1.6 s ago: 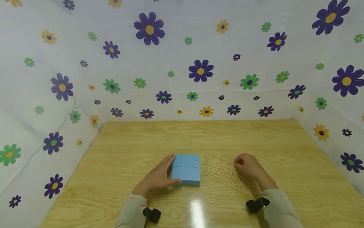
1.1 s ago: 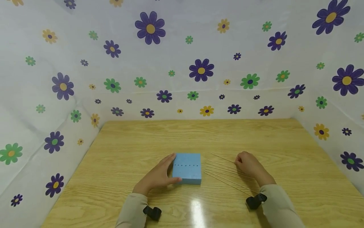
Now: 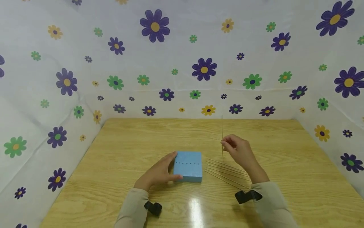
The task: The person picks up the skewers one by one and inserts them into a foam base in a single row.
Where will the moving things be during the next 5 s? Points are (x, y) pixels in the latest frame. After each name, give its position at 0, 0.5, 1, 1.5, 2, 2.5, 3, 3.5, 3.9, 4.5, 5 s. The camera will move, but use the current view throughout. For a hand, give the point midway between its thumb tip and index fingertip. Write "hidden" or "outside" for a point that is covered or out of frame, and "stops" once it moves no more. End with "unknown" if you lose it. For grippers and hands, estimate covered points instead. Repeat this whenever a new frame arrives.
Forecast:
thin wooden skewer: (222, 137) (211, 134) (195, 137) (184, 139) (179, 142) (178, 146) stops
right hand: (221, 142) (209, 140) (193, 142) (183, 144) (179, 146) (177, 153) (176, 153) (185, 148) (199, 147) (218, 148) (231, 151)

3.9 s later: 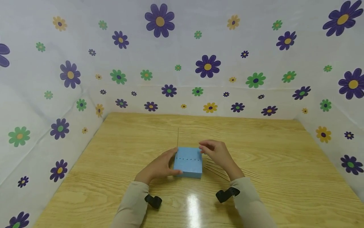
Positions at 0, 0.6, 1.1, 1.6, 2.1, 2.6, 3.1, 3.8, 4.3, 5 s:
thin wooden skewer: (234, 165) (234, 165) (234, 165) (234, 165) (234, 165) (234, 164) (235, 164) (237, 153) (234, 143) (230, 135)
right hand: (200, 144) (219, 146) (232, 149) (240, 152) (236, 157) (233, 162) (234, 164) (237, 153) (234, 145) (227, 140)

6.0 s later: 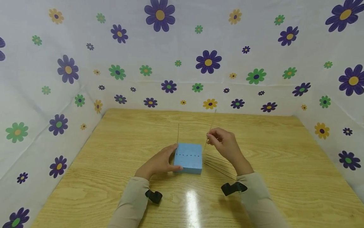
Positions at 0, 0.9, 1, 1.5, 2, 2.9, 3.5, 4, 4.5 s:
thin wooden skewer: (209, 131) (188, 134) (187, 134) (184, 133) (182, 138) (182, 140) stops
right hand: (207, 136) (187, 138) (186, 138) (182, 139) (181, 145) (181, 147) (187, 145) (202, 143) (215, 144)

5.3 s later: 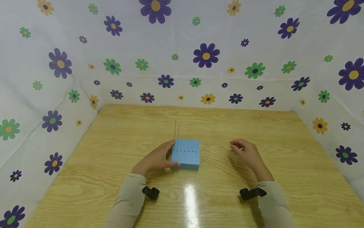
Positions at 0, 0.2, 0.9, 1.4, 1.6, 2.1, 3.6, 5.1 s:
thin wooden skewer: (230, 160) (230, 160) (230, 160) (230, 160) (231, 159) (231, 159) (233, 143) (213, 130)
right hand: (230, 144) (234, 145) (236, 148) (232, 155) (231, 156) (230, 158) (233, 143) (211, 134)

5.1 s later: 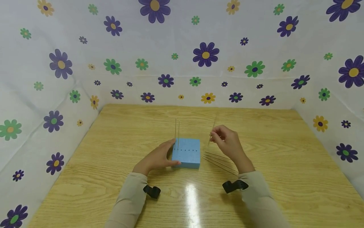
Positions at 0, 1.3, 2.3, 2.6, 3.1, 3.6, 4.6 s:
thin wooden skewer: (213, 129) (186, 130) (182, 135) stops
right hand: (211, 133) (185, 135) (182, 143) (182, 143) (187, 140) (204, 139) (234, 145)

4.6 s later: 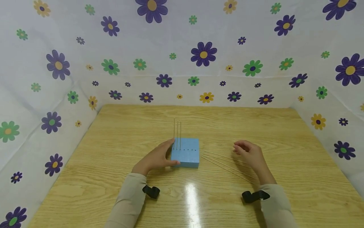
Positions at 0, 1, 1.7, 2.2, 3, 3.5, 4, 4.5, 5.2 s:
thin wooden skewer: (229, 159) (229, 159) (230, 159) (231, 157) (234, 148) (233, 138) (232, 128) (223, 129) (209, 125)
right hand: (233, 144) (233, 151) (231, 157) (232, 157) (233, 147) (233, 141) (229, 136) (220, 135) (207, 130)

